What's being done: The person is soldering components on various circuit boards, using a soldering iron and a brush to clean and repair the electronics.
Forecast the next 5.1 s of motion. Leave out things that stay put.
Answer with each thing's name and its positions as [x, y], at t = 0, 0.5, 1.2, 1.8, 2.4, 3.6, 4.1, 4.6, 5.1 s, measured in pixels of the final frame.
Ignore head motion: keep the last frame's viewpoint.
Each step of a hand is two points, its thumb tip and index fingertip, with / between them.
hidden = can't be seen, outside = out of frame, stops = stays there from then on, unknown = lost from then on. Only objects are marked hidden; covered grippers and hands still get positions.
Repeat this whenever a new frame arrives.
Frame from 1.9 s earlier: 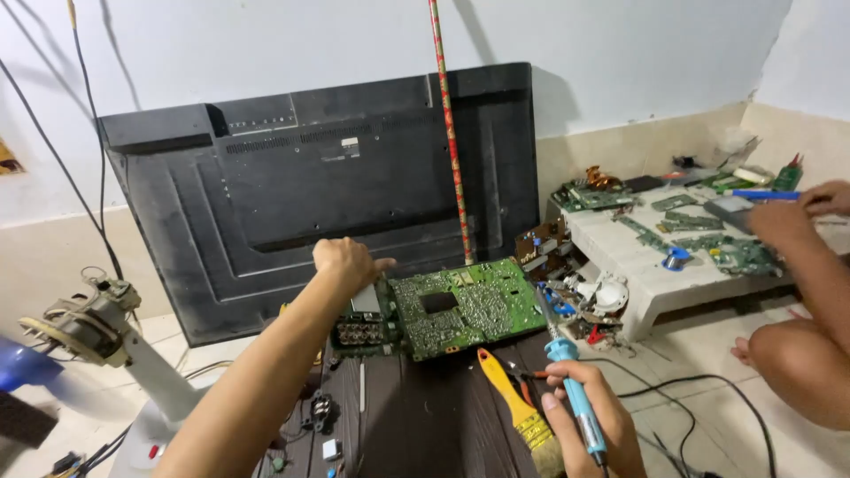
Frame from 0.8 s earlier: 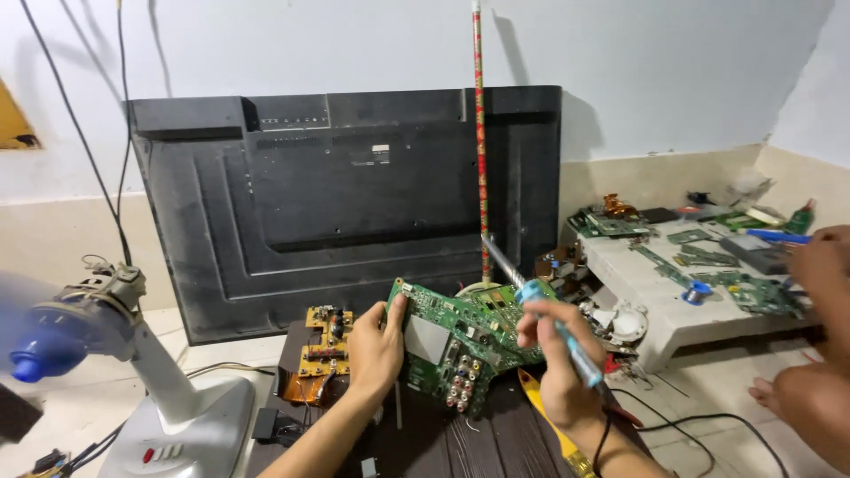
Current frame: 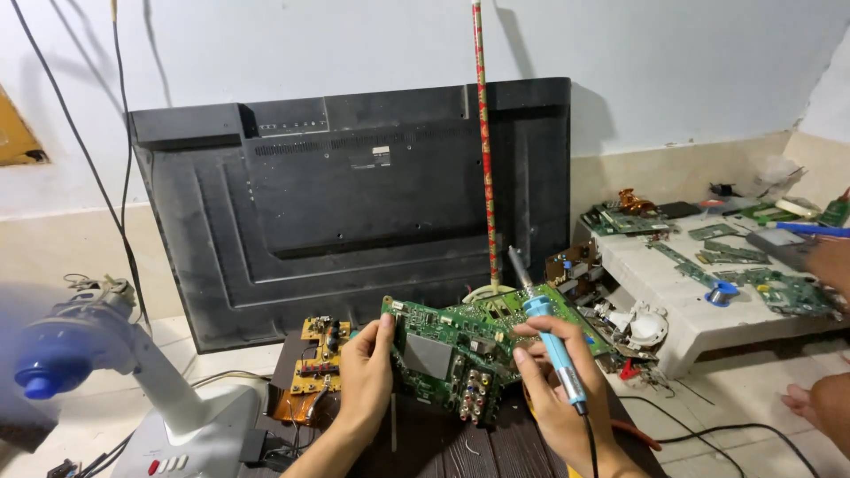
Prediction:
light blue soldering iron: [545, 323] [533, 327] [527, 337] [529, 339] [515, 361] [528, 337] stops
dark green circuit board with AV jacks: [445, 356] [441, 360] [443, 367] [445, 371] [448, 373] [434, 372] [451, 372] stops
left hand: [387, 320]/[410, 337] [424, 338]/[405, 313] [443, 356]/[387, 293] [458, 379]/[382, 293] [450, 405]/[393, 283] [413, 400]/[403, 280] [437, 402]/[424, 278] [442, 401]/[427, 281] [439, 399]/[432, 284]
right hand: [517, 359]/[529, 323] [509, 366]/[519, 332] [505, 372]/[516, 344] [508, 377]/[517, 346] [490, 414]/[509, 376] [506, 379]/[513, 346] [502, 390]/[515, 350] stops

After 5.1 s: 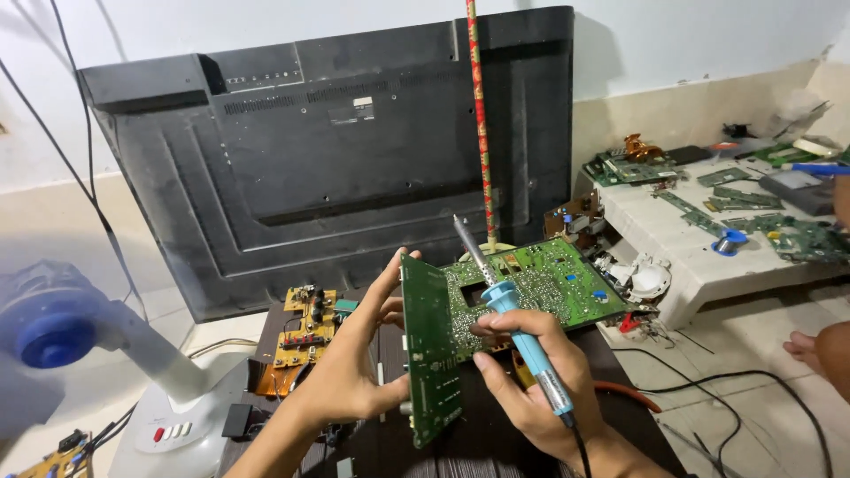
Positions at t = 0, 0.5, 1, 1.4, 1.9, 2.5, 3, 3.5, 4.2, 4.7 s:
light blue soldering iron: [510, 312] [517, 301] [525, 296] [522, 298] [506, 310] [506, 306] [509, 306] [509, 308] [507, 348] [508, 354]
dark green circuit board with AV jacks: [429, 348] [438, 336] [476, 345] [475, 347] [446, 359] [412, 350] [410, 343] [390, 327] [399, 325] [402, 325]
left hand: [416, 375]/[404, 252] [423, 370]/[426, 271] [460, 380]/[447, 299] [456, 382]/[444, 303] [436, 341]/[436, 304] [384, 325]/[403, 293] [344, 288]/[400, 289] [328, 278]/[382, 278] [355, 288]/[414, 285] [367, 293]/[409, 287]
right hand: [481, 364]/[495, 321] [490, 351]/[503, 312] [500, 383]/[516, 304] [503, 385]/[516, 311] [485, 398]/[500, 327] [485, 363]/[497, 322] [512, 339]/[499, 319] [514, 344]/[500, 322] [521, 381]/[498, 353] [519, 388]/[501, 367]

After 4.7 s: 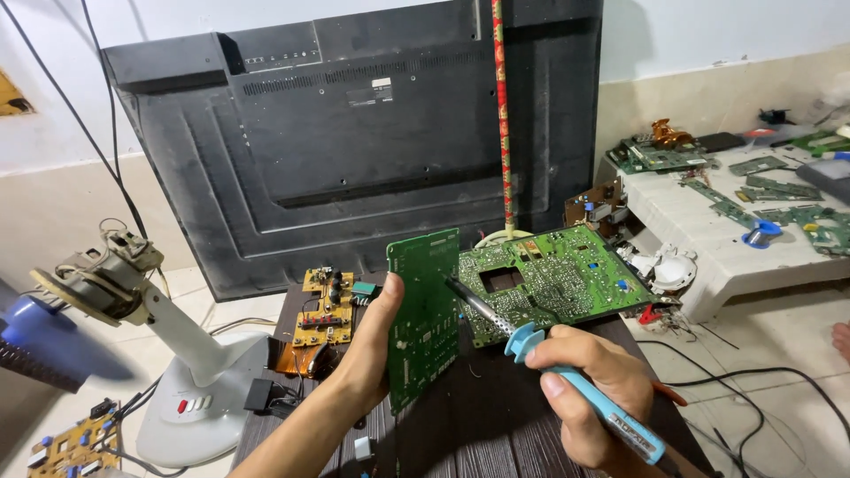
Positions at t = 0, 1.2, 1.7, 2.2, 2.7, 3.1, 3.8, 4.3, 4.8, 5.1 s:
light blue soldering iron: [538, 352] [530, 351] [527, 351] [528, 351] [526, 350] [522, 355] [502, 368] [498, 374] [483, 378] [489, 379]
left hand: [389, 282]/[430, 277] [432, 299]/[447, 281] [433, 299]/[446, 285] [435, 300]/[445, 289] [435, 298]/[443, 291] [437, 300]/[442, 293] [435, 298]/[439, 289] stops
right hand: [549, 388]/[529, 365] [544, 386]/[525, 360] [541, 385]/[523, 362] [539, 386]/[519, 363] [539, 385]/[517, 366] [530, 390]/[510, 376] [502, 410]/[490, 402] [496, 415]/[488, 405] [485, 423]/[478, 408] [492, 423]/[483, 413]

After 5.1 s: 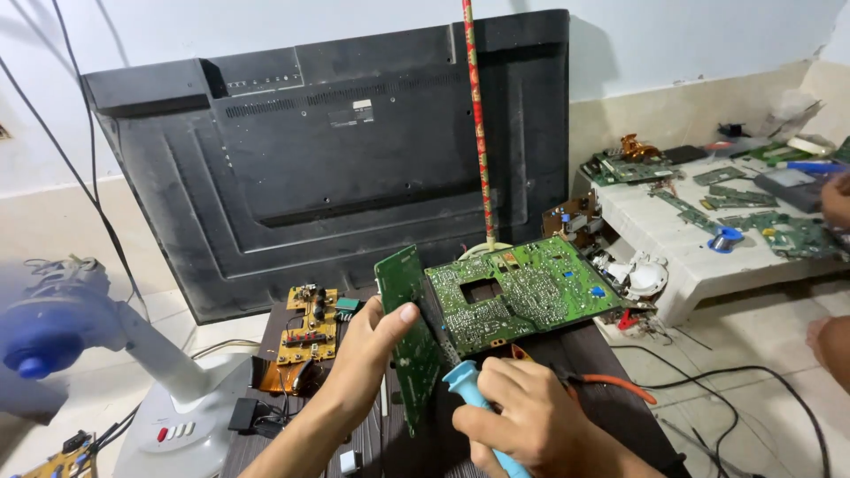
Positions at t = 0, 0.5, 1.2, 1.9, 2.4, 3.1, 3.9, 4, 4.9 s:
light blue soldering iron: [469, 389] [465, 391] [468, 388] [468, 388] [468, 388] [478, 382] [495, 369] [494, 370] [480, 386]
right hand: [473, 432]/[464, 423] [464, 437]/[459, 425] [468, 432]/[461, 423] [469, 430]/[463, 423] [473, 430]/[468, 428] [477, 427]/[473, 425] [503, 409]/[487, 412] [501, 411]/[486, 415] [483, 428]/[475, 427]

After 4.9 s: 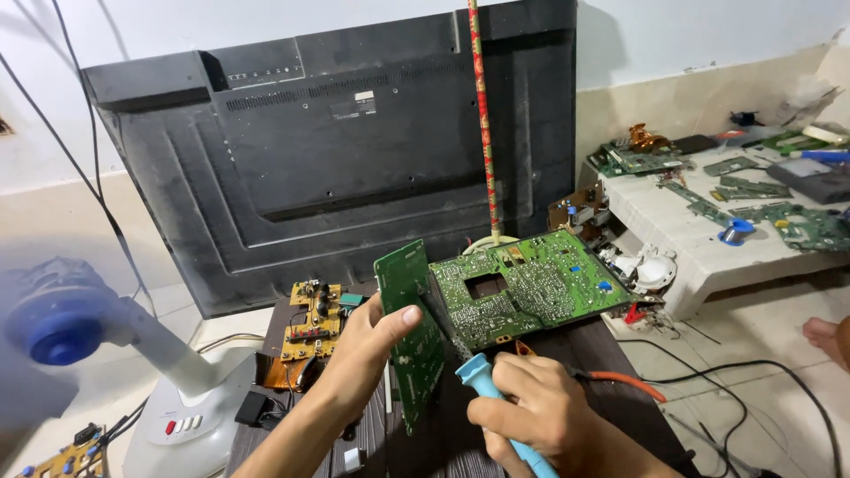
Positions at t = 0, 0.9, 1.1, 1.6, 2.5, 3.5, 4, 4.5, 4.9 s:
light blue soldering iron: [483, 381] [519, 339] [520, 334] [521, 359] [550, 301] [546, 313] [518, 308] [544, 297] [531, 309]
dark green circuit board with AV jacks: [409, 333] [403, 323] [398, 320] [397, 323] [470, 371] [425, 359] [419, 360] [448, 361] [445, 396]
left hand: [416, 317]/[430, 299] [362, 286]/[394, 281] [344, 279]/[383, 276] [329, 277]/[363, 278] [455, 412]/[466, 352] [427, 463]/[423, 317] unknown
right hand: [486, 422]/[479, 422] [510, 376]/[496, 364] [514, 368]/[500, 357] [527, 379]/[518, 394] [537, 340]/[540, 304] [513, 378]/[536, 317] [492, 344]/[507, 312] [509, 330]/[531, 301] [495, 353]/[523, 321]

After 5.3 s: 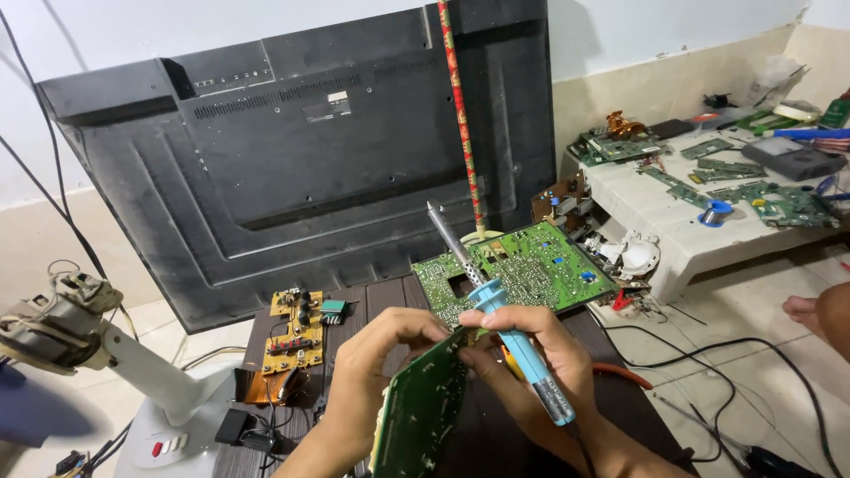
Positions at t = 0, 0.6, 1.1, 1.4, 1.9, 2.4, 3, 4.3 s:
light blue soldering iron: [497, 311] [495, 324] [484, 359] [482, 360] [483, 357] [486, 351] [485, 351] [492, 348]
dark green circuit board with AV jacks: [422, 405] [381, 341] [400, 339] [401, 336] [403, 335] stops
left hand: [447, 366]/[443, 340] [371, 324]/[374, 329] [389, 321]/[387, 309] [386, 321]/[388, 309] [388, 321]/[388, 314] [391, 316]/[395, 301] stops
right hand: [469, 363]/[492, 322] [504, 339]/[484, 341] [492, 375]/[482, 394] [492, 372]/[483, 394] [493, 368]/[484, 390] [507, 363]/[491, 377] [503, 363]/[489, 381] [507, 351]/[493, 374]

